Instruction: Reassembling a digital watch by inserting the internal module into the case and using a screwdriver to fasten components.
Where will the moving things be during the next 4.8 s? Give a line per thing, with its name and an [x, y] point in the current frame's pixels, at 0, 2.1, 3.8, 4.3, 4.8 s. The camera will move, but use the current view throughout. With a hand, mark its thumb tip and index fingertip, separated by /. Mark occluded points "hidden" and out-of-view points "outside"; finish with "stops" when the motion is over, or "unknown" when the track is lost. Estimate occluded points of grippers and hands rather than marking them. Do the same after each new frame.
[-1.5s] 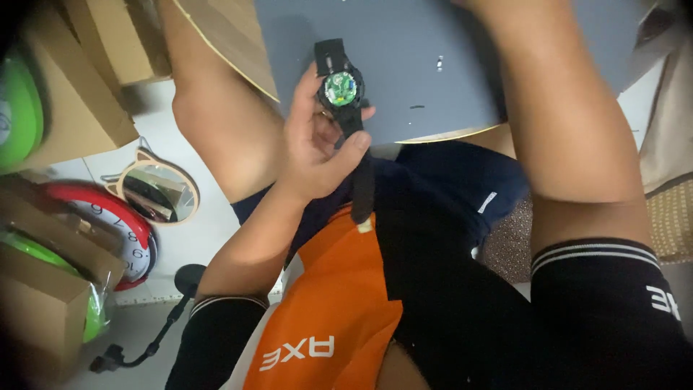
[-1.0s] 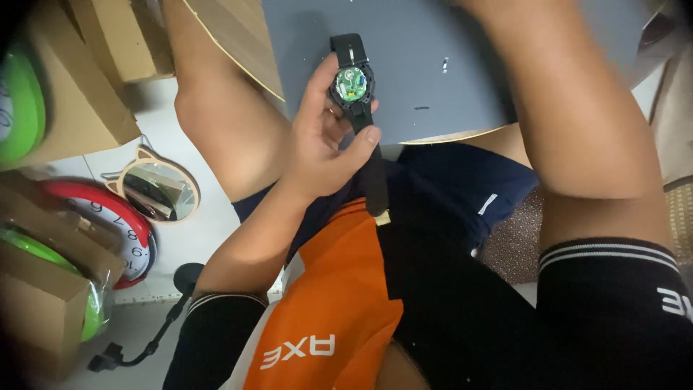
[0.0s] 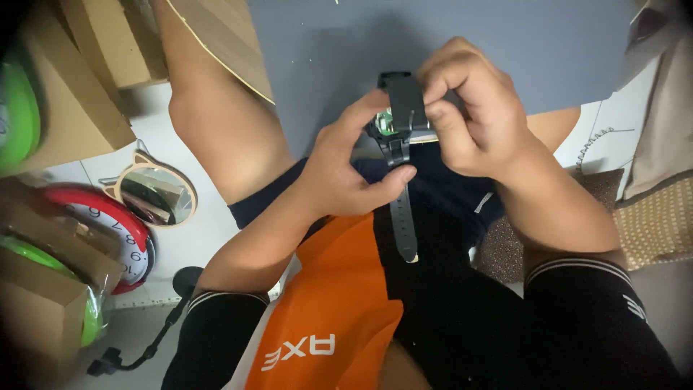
black digital watch: [394, 122] [423, 28] stops
metal screwdriver bit: hidden hidden hidden [515, 165] [503, 155]
left hand: [405, 172]/[391, 98] outside [436, 235]/[471, 221] [493, 168]/[502, 128] [475, 156]/[483, 138]
right hand: [427, 104]/[430, 98] outside unknown

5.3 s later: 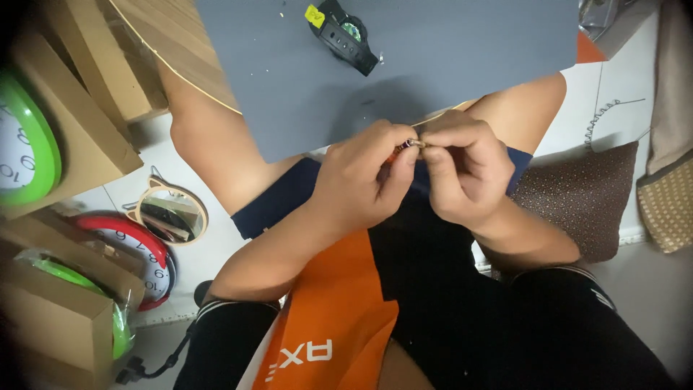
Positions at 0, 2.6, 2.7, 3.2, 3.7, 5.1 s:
orange and black screwdriver: [395, 155] [384, 162] [386, 159] [402, 159] [404, 157] [370, 153]
metal screwdriver bit: [419, 143] [470, 8] stops
left hand: [414, 152]/[421, 142] [397, 161]/[402, 158] [395, 159]/[397, 156] [404, 157]/[401, 150] [401, 153]/[396, 147] [382, 149]/[386, 168]

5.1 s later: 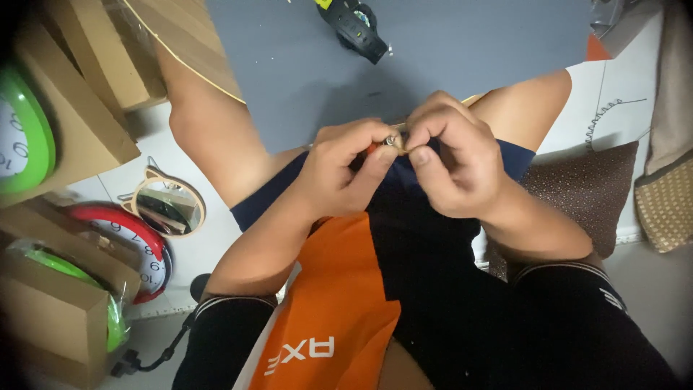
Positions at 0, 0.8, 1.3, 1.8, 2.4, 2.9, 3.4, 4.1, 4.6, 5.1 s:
orange and black screwdriver: [378, 146] [393, 142] [380, 143] [378, 127] [380, 129] [388, 145] [380, 155] [370, 170] [374, 173] [378, 181]
thin yellow rubber band: [402, 149] [419, 142] [397, 141] [405, 141] [394, 149] [404, 159] [405, 171] [398, 177] [396, 185] [394, 192]
left hand: [391, 142]/[393, 162] [402, 143]/[408, 144] [392, 146]/[393, 153] [381, 133]/[393, 131] [379, 138]/[382, 134] [379, 150]/[383, 150] [395, 183]/[391, 186] [384, 173]/[386, 160] [389, 174]/[382, 163] [377, 184]/[393, 176]
right hand: [416, 148]/[406, 153] [464, 135]/[458, 150] [403, 152]/[398, 124] [428, 141]/[430, 141] [399, 169]/[420, 168] [406, 155]/[423, 135] [412, 167]/[430, 150] [514, 187]/[412, 164] [476, 261]/[394, 182] [393, 232]/[407, 194]

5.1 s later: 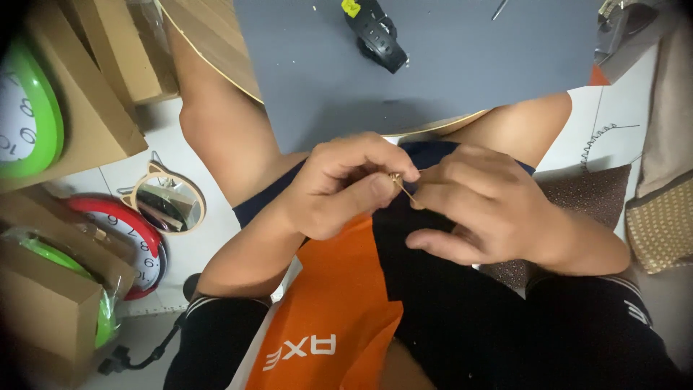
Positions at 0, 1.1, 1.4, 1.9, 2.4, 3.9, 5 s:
orange and black screwdriver: [393, 179] [366, 192] [363, 191] [374, 171] [385, 152] [368, 152] [371, 154]
thin yellow rubber band: [406, 192] [401, 147] [393, 145] [392, 156] [390, 166] [383, 146] [380, 145]
left hand: [391, 183]/[408, 175] [382, 148]/[399, 148] [380, 149]/[393, 153] [396, 184]/[393, 186] [378, 144]/[402, 146] [367, 91]/[388, 103] [377, 107]/[408, 103]
right hand: [401, 232]/[418, 194] [458, 179]/[420, 117] [415, 153]/[392, 117] [407, 160]/[413, 172] [389, 205]/[389, 184] [361, 190]/[371, 160] [376, 176]/[387, 132]

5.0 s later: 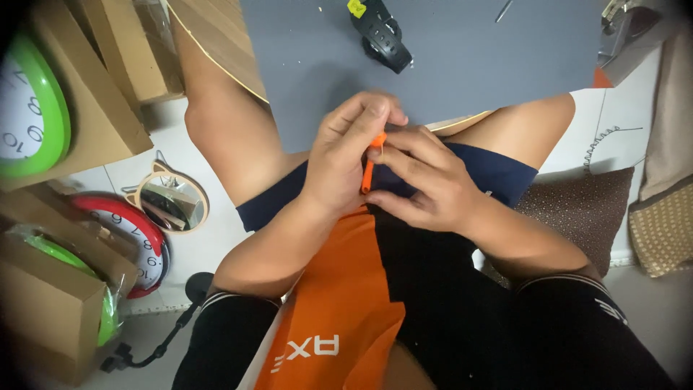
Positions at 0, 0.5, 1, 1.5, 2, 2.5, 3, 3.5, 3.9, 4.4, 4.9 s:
orange and black screwdriver: [374, 157] [380, 136] [383, 128] [361, 194] [380, 196] [379, 188] [375, 167] [372, 146] [376, 149] [366, 142] [374, 145]
thin yellow rubber band: [382, 148] [389, 156] [397, 164] [369, 200] [385, 198] [384, 188] [379, 165] [375, 143] [380, 148] [371, 144] [382, 141]
left hand: [379, 111]/[409, 108] [400, 144]/[417, 111] [385, 139]/[403, 144] [387, 198]/[382, 179] [370, 189]/[388, 170] [371, 180]/[376, 164] [373, 165]/[384, 125] [351, 150]/[382, 139] [369, 156]/[378, 150] [366, 152]/[372, 136] [375, 157]/[385, 126]
right hand: [378, 179]/[389, 136] [378, 175]/[379, 150] [389, 190]/[404, 173] [491, 235]/[385, 188] [505, 220]/[371, 185] [513, 202]/[370, 178] [421, 226]/[372, 161] [379, 243]/[362, 154] [362, 241]/[369, 163] [393, 190]/[403, 167] [405, 171]/[418, 137]

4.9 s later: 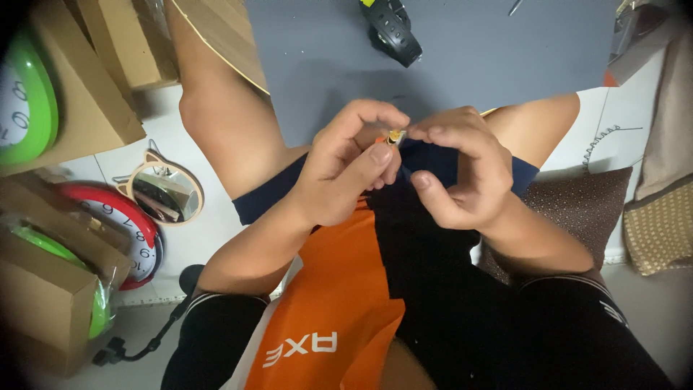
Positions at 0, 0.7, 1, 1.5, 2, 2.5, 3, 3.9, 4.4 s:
orange and black screwdriver: [387, 140] [405, 153] [413, 139] [477, 73] [447, 91] [492, 24] [463, 22] [461, 156] [462, 158]
thin yellow rubber band: [395, 135] [410, 152] [417, 136] [497, 47] [451, 85] [485, 11] [455, 13] [466, 160] [463, 161]
left hand: [388, 153]/[399, 119] [399, 161]/[394, 137] [401, 143]/[393, 134] [389, 55]/[390, 35] [416, 69]/[400, 4] [405, 77]/[388, 18] [364, 67]/[345, 8] [414, 133]/[423, 135] [415, 135]/[427, 132]
right hand: [416, 167]/[433, 132] [409, 158]/[403, 148] [415, 144]/[402, 133] [493, 56]/[485, 49] [452, 91]/[447, 80] [467, 15]/[477, 2] [458, 20]/[464, 16] [425, 135]/[421, 128] [429, 123]/[424, 131]

